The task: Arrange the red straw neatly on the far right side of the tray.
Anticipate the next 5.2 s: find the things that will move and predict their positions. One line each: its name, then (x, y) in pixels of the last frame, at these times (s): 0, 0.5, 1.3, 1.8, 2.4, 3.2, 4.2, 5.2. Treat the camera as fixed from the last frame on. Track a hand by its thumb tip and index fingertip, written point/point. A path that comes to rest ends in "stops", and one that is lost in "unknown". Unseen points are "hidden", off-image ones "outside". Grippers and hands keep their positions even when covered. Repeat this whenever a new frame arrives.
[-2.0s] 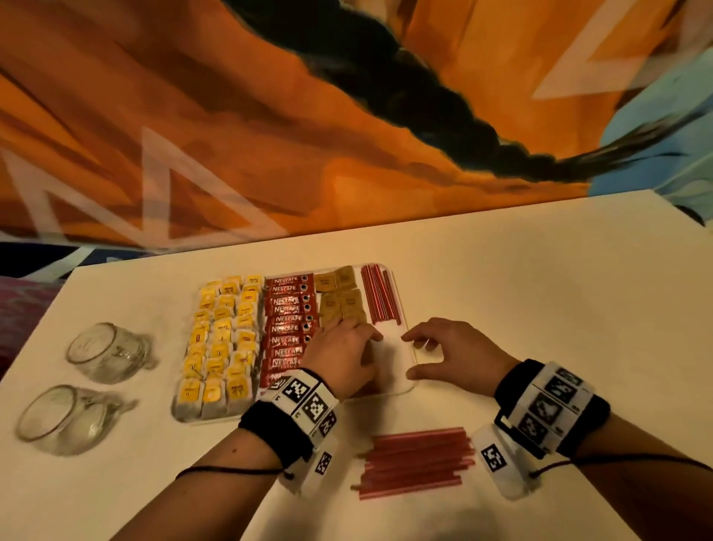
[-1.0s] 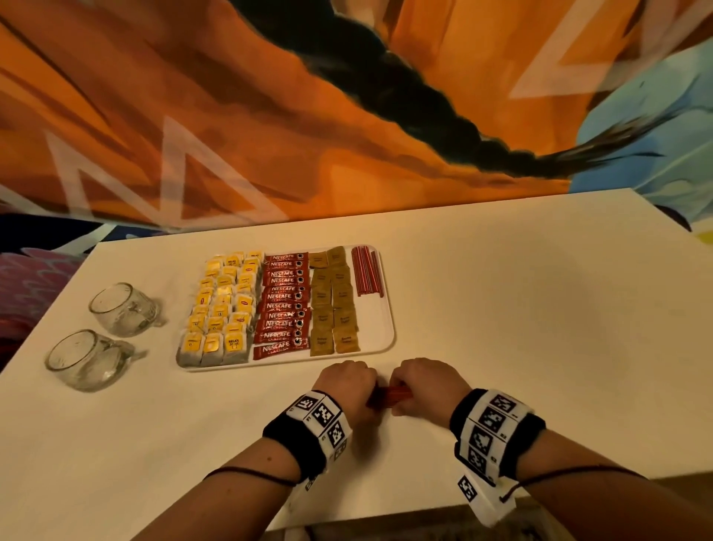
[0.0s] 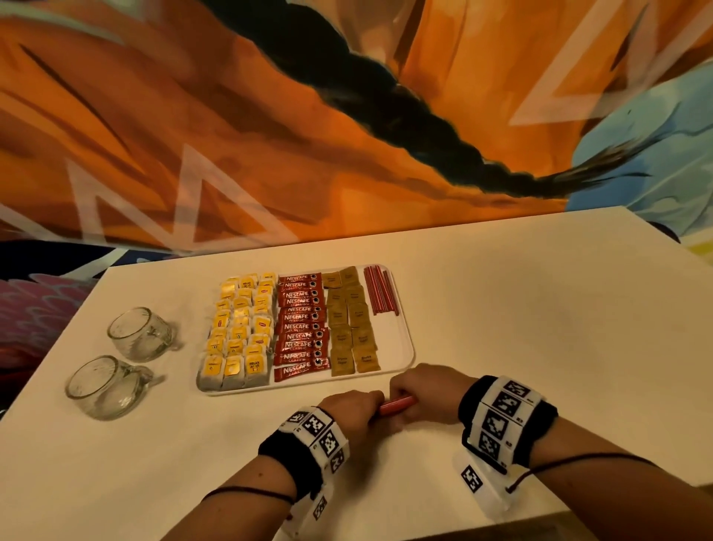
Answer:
bunch of red straws: (392, 407) (311, 329) (331, 339) (329, 347) (314, 333) (343, 355) (371, 322) (393, 332)
left hand: (386, 417)/(377, 411) (331, 313)/(336, 331) (350, 352)/(341, 368) (351, 350)/(341, 365) (335, 324)/(334, 342) (354, 378)/(338, 384) (371, 343)/(369, 358) (403, 326)/(384, 324)
right hand: (397, 424)/(396, 404) (324, 392)/(344, 275) (347, 280)/(343, 255) (330, 300)/(322, 276) (313, 393)/(318, 274) (329, 316)/(342, 343) (363, 302)/(362, 313) (379, 310)/(381, 318)

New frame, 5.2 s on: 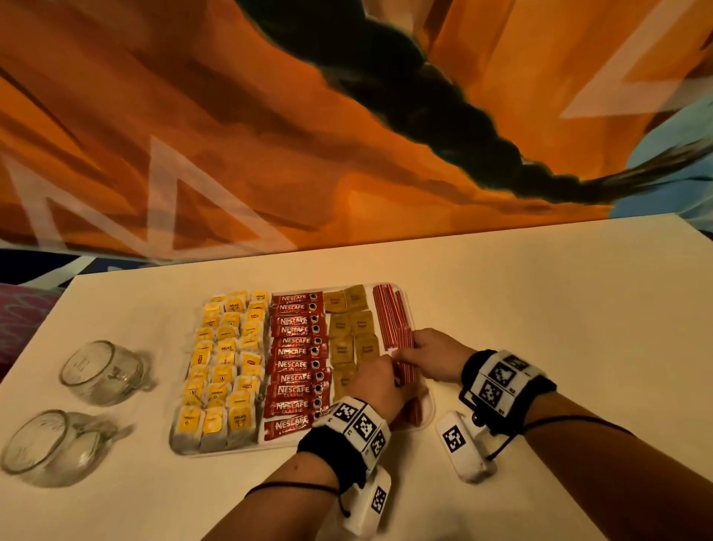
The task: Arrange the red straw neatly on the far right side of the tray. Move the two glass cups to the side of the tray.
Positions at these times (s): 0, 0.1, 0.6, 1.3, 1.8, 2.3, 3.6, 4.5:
bunch of red straws: (409, 377) (410, 380) (408, 384) (409, 386) (407, 385) (393, 316) stops
white tray of sachets: (301, 366) (301, 366) (301, 366) (301, 366) (301, 366) (308, 365) (310, 305) (303, 302)
left hand: (423, 378)/(398, 369) (425, 382)/(399, 380) (396, 376)/(387, 365) (406, 380)/(392, 359) (408, 386)/(393, 362) (199, 376)/(179, 371) (197, 334)/(205, 335) (178, 356)/(187, 357)
right hand: (392, 351)/(394, 358) (395, 357)/(400, 362) (407, 367)/(416, 349) (408, 359)/(405, 335) (409, 364)/(405, 331) (414, 355)/(430, 341) (411, 301)/(411, 302) (347, 319)/(347, 311)

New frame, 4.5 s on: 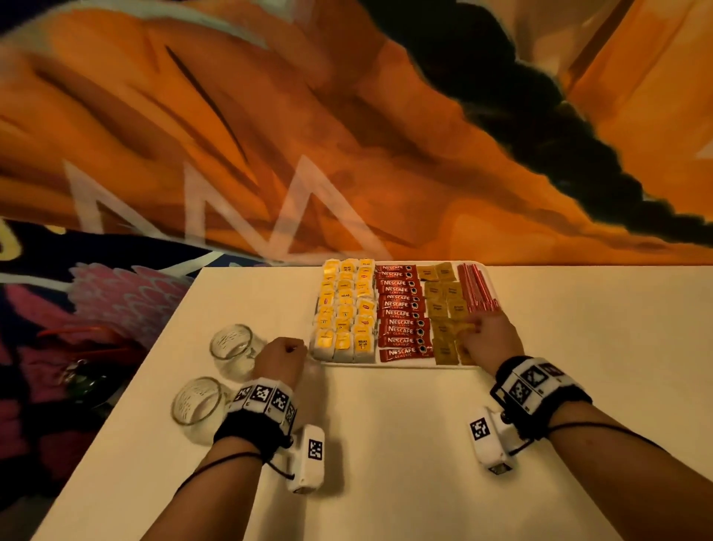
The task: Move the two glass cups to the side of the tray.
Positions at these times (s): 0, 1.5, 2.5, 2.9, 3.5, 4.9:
glass cup with handle: (236, 351) (263, 365) (555, 291) (531, 282) (560, 275) (560, 275)
glass cup with handle: (203, 409) (208, 395) (488, 324) (506, 311) (526, 301) (534, 309)
left hand: (304, 347)/(307, 350) (222, 415)/(225, 418) (482, 340)/(494, 339) (498, 320)/(508, 315) (517, 313)/(532, 308) (584, 341)/(530, 296)
right hand: (459, 334)/(458, 326) (286, 372)/(284, 379) (588, 306)/(583, 307) (560, 293)/(558, 292) (559, 311)/(553, 283) (598, 302)/(579, 297)

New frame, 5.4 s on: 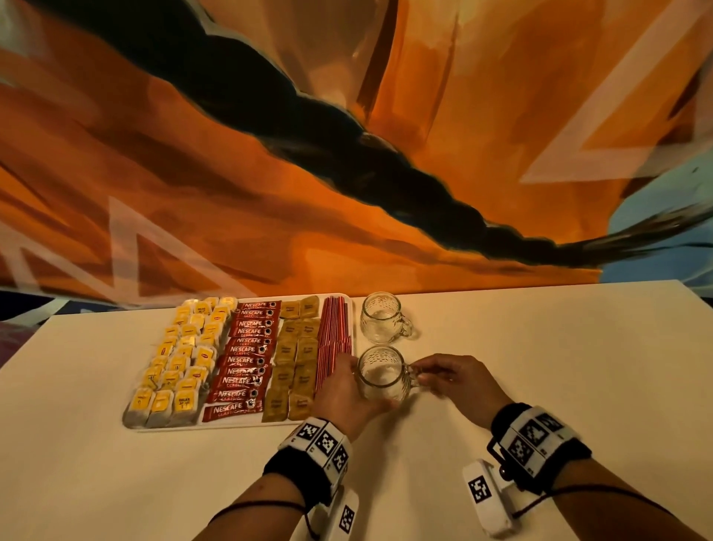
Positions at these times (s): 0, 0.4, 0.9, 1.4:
left hand: (399, 406)/(363, 366) (401, 403)/(365, 368) (402, 399)/(366, 364) (405, 392)/(364, 356)
right hand: (420, 381)/(413, 372) (413, 350)/(413, 338) (408, 321)/(406, 318) (405, 317)/(406, 315)

